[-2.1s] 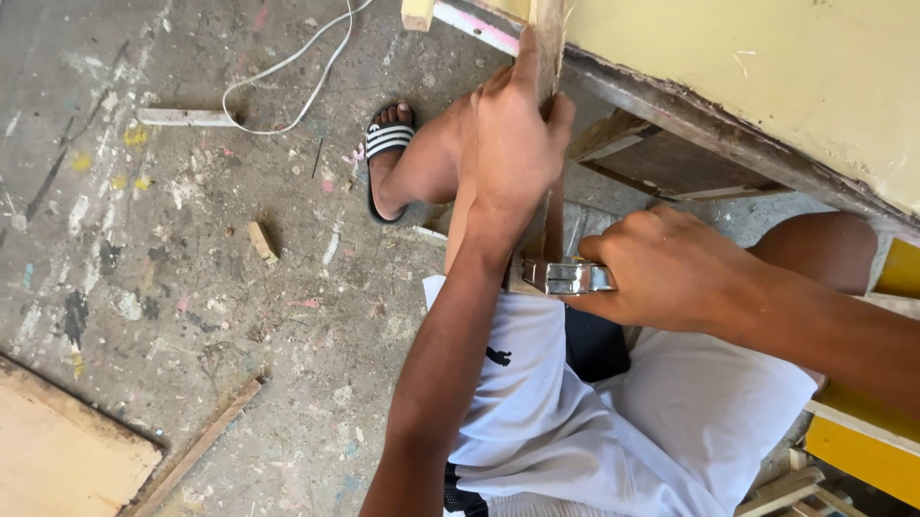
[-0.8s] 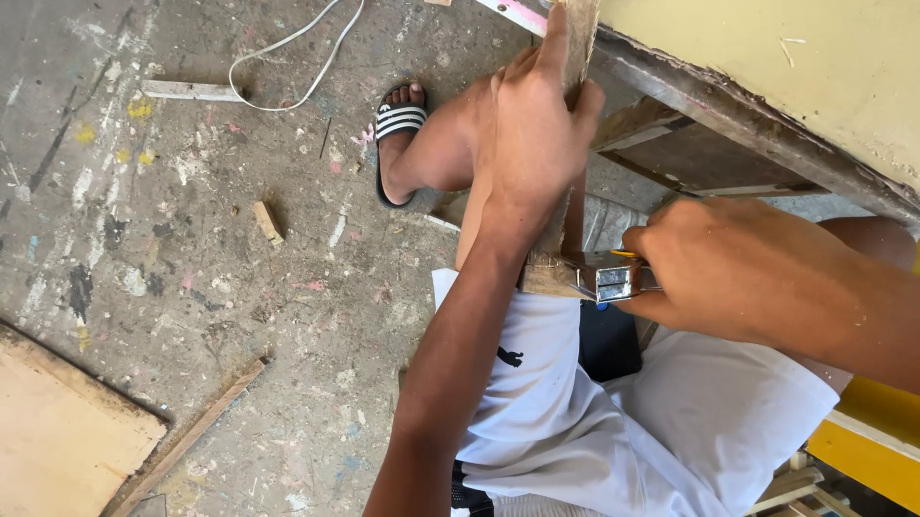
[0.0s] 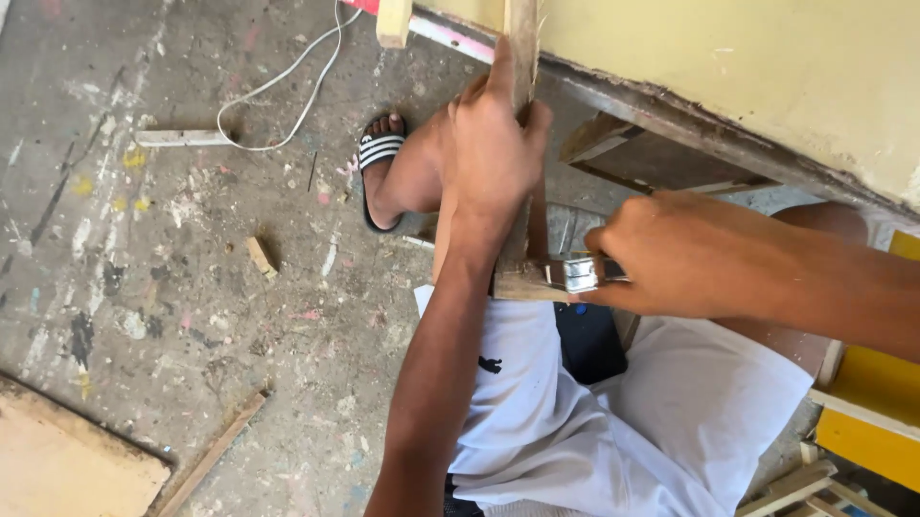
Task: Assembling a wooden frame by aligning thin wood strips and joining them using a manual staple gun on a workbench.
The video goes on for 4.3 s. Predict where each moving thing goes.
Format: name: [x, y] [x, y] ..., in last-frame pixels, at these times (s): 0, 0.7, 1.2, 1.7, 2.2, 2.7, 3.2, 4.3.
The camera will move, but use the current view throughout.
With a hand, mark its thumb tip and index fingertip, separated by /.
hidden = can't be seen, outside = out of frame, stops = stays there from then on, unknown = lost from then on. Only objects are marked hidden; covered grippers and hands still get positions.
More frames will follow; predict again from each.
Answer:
chrome staple gun with orange trim: [581, 273] [569, 277] [553, 279] [565, 277] [648, 266] [578, 284] [563, 283] [732, 405]
frame of joined wood strips: [517, 198] [518, 199] [518, 199] [517, 204] [520, 212] [521, 208] [519, 211] [531, 179]
left hand: [532, 103]/[497, 35] [530, 107]/[494, 43] [530, 110]/[489, 46] [527, 109]/[487, 44] [533, 107]/[494, 44] [532, 107]/[493, 45] [528, 108]/[489, 43] [511, 142]/[507, 104]
right hand: [582, 302]/[628, 270] [588, 297]/[616, 277] [557, 298]/[611, 285] [562, 308]/[594, 274] [651, 293]/[659, 259] [599, 305]/[606, 273] [557, 310]/[611, 291] [726, 438]/[804, 467]

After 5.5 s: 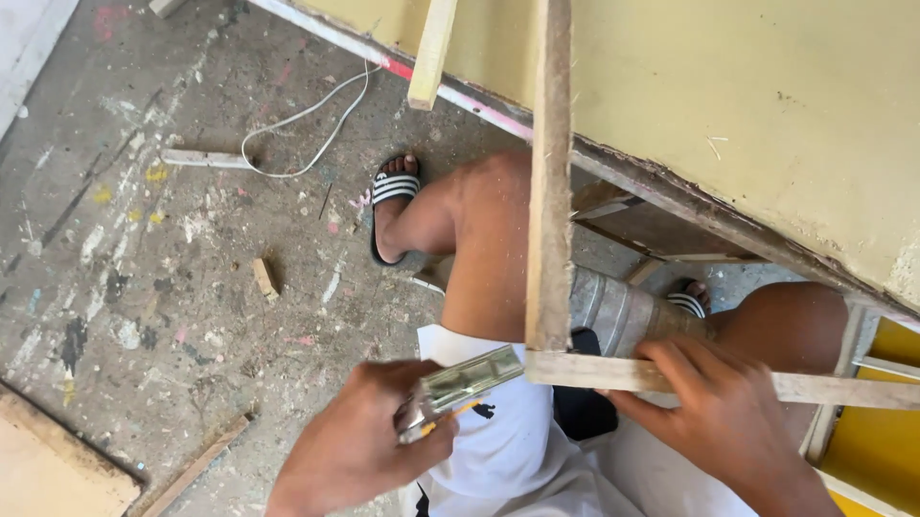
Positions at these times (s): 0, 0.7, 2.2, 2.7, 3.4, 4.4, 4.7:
chrome staple gun with orange trim: [457, 392] [513, 394] [529, 385] [525, 419] [552, 416] [551, 405] [505, 398]
frame of joined wood strips: [549, 237] [609, 253] [614, 263] [636, 263] [656, 268] [666, 263] [679, 259]
left hand: [453, 419]/[429, 424] [476, 430]/[495, 387] [548, 435]/[476, 378] [485, 464]/[482, 406] [514, 468]/[505, 404] [549, 476]/[504, 416] [475, 483]/[513, 429]
right hand: [611, 386]/[645, 363] [686, 396]/[727, 388] [661, 410]/[709, 393] [700, 401]/[736, 401] [707, 426]/[742, 399] [746, 428]/[739, 409] [759, 403]/[752, 406]

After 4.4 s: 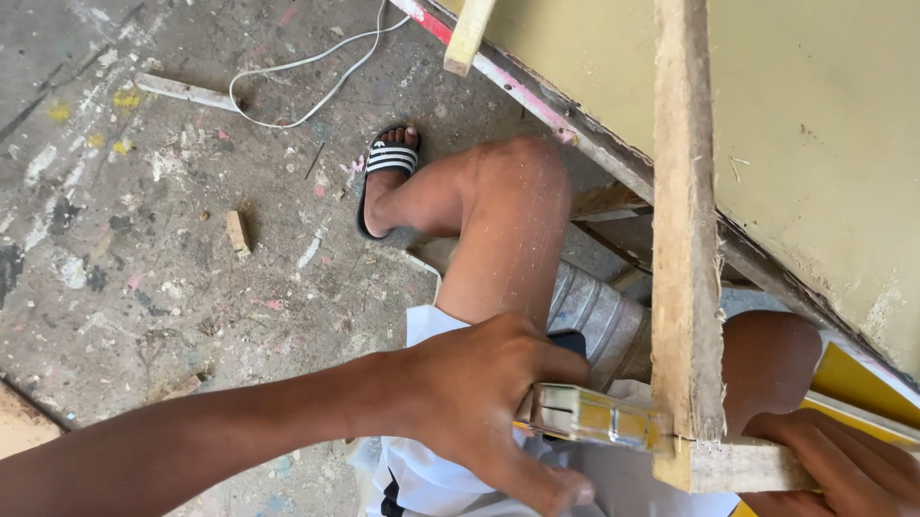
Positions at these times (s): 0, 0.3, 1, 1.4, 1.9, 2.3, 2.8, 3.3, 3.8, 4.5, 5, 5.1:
chrome staple gun with orange trim: [586, 418] [534, 404] [604, 463] [630, 464] [604, 451] [590, 440] [595, 453] [578, 448] [558, 452] [650, 481] [649, 475] [645, 474]
frame of joined wood strips: [687, 280] [705, 278] [735, 284] [734, 289] [706, 296] [691, 292] [727, 294] [705, 294] [770, 316] [761, 326] [756, 329] [754, 329]
left hand: [583, 496]/[530, 423] [496, 493]/[541, 439] [555, 486]/[562, 453] [583, 492]/[580, 449] [552, 484]/[552, 441] [580, 482]/[534, 413] [548, 476]/[559, 435] [540, 475]/[555, 429] [536, 501]/[562, 441] [615, 496]/[603, 498] [597, 488]/[600, 482] [597, 497]/[602, 477]
right hand: [749, 456]/[743, 435] [769, 433]/[761, 435] [798, 484]/[791, 442] [781, 493]/[782, 441] [772, 496]/[780, 445] [752, 476]/[772, 445] [772, 473]/[766, 429] [758, 471]/[768, 439] [816, 505]/[811, 445] outside/[815, 455] stops

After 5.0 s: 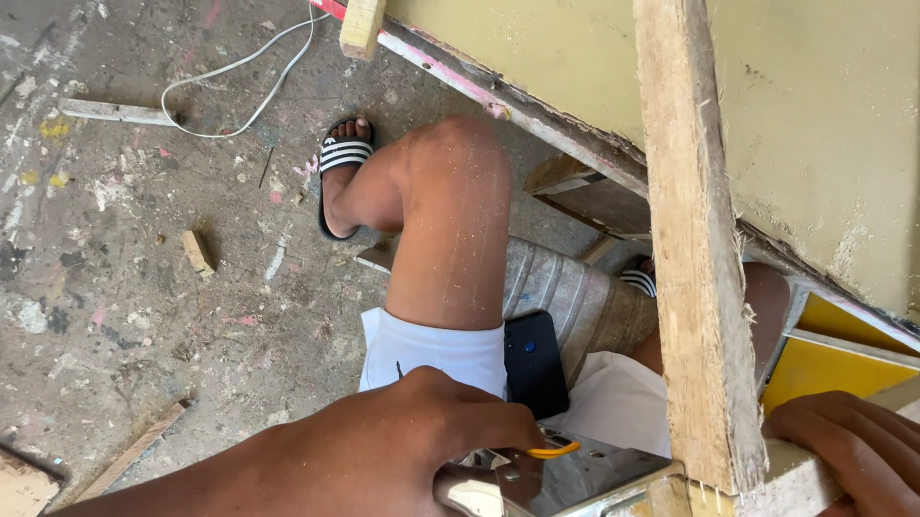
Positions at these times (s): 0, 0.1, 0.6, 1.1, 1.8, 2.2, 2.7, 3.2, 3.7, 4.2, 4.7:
chrome staple gun with orange trim: [572, 478] [569, 476] [545, 455] [523, 419] [579, 484] [584, 482] [591, 478] [603, 479] [593, 479] [584, 475] [579, 477]
frame of joined wood strips: [700, 294] [698, 294] [670, 279] [661, 278] [700, 290] [714, 294] [712, 296] [708, 298] [700, 299] [695, 300] [691, 301]
left hand: [519, 498]/[521, 492] [519, 508]/[525, 485] [515, 473]/[474, 434] [461, 447]/[476, 432] [522, 509]/[513, 488] [547, 508]/[537, 483] [543, 512]/[522, 483] outside/[559, 476] outside/[549, 475] [546, 504]/[540, 475] [544, 493]/[522, 470]
right hand: [804, 497]/[764, 419] [803, 501]/[765, 420] [757, 480]/[747, 405] [725, 479]/[729, 402] [801, 495]/[763, 416] [794, 494]/[772, 422] [788, 485]/[773, 423] [821, 491]/[777, 428] [824, 501]/[775, 429] [808, 484]/[769, 427] [799, 508]/[764, 435]

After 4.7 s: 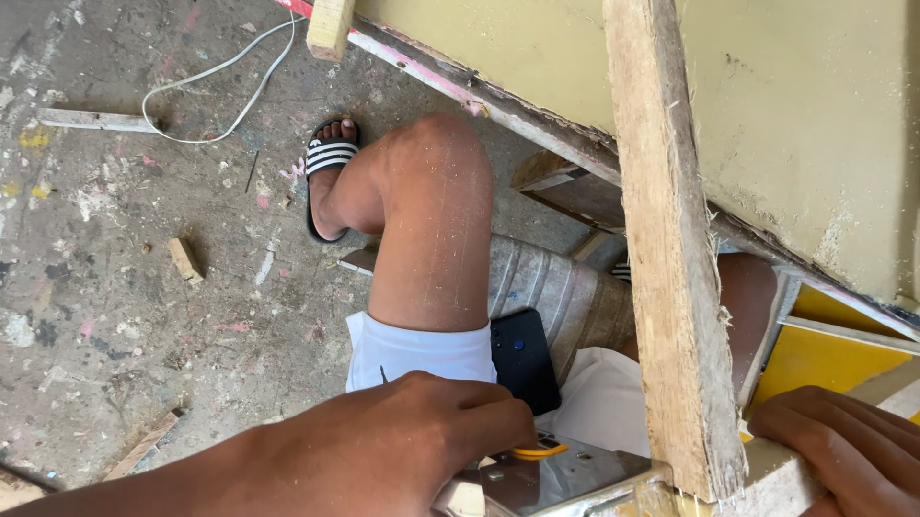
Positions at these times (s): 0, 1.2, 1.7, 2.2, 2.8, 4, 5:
chrome staple gun with orange trim: [558, 478] [429, 312] [652, 405] [756, 483] [771, 486] [863, 460] [885, 222]
frame of joined wood strips: [674, 294] [502, 250] [493, 243] [484, 235] [478, 245] [577, 372] [537, 283]
left hand: [521, 496]/[501, 473] [472, 391]/[470, 341] [646, 500]/[645, 443] [548, 165]/[512, 145] [573, 150]/[570, 179] [734, 309]/[711, 308] [577, 239]/[571, 242]
right hand: [782, 502]/[750, 428] [568, 380]/[591, 376] unknown

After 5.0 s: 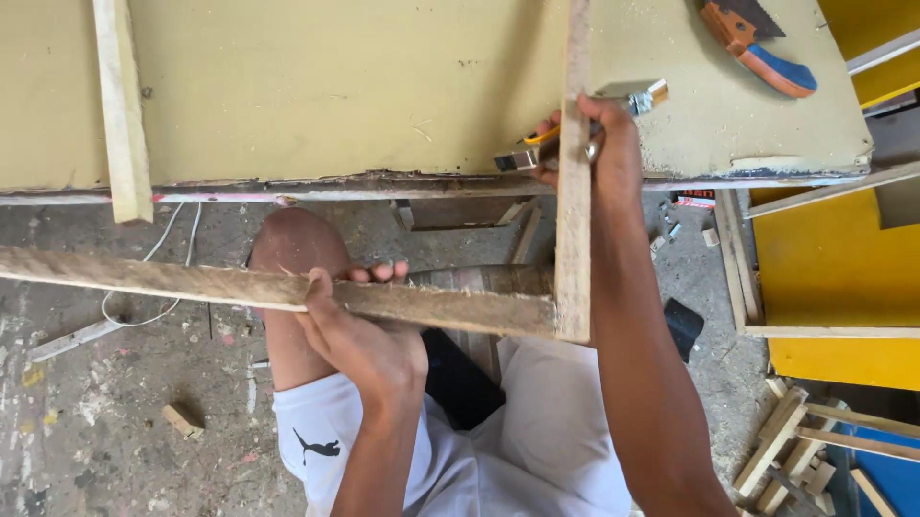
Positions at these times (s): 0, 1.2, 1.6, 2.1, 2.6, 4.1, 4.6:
chrome staple gun with orange trim: [589, 132] [736, 136] [748, 173] [682, 191] [663, 214] [594, 31] [662, 60]
frame of joined wood strips: [417, 303] [435, 172] [392, 160] [377, 153] [377, 153] [424, 160] [477, 165]
pale yellow wood strip: [121, 93] [121, 93] [121, 93] [146, 1] outside outside outside
left hand: [317, 271]/[323, 274] [441, 140]/[459, 173] [413, 154]/[410, 200] [186, 76]/[145, 89] [205, 5]/outside [410, 156]/[396, 125] [480, 153]/[469, 125]
right hand: [584, 98]/[557, 113] [727, 142]/[723, 152] [749, 176]/[748, 190] [700, 188]/[670, 186] [666, 255]/[675, 215] [573, 65]/[598, 44] [645, 92]/[674, 83]

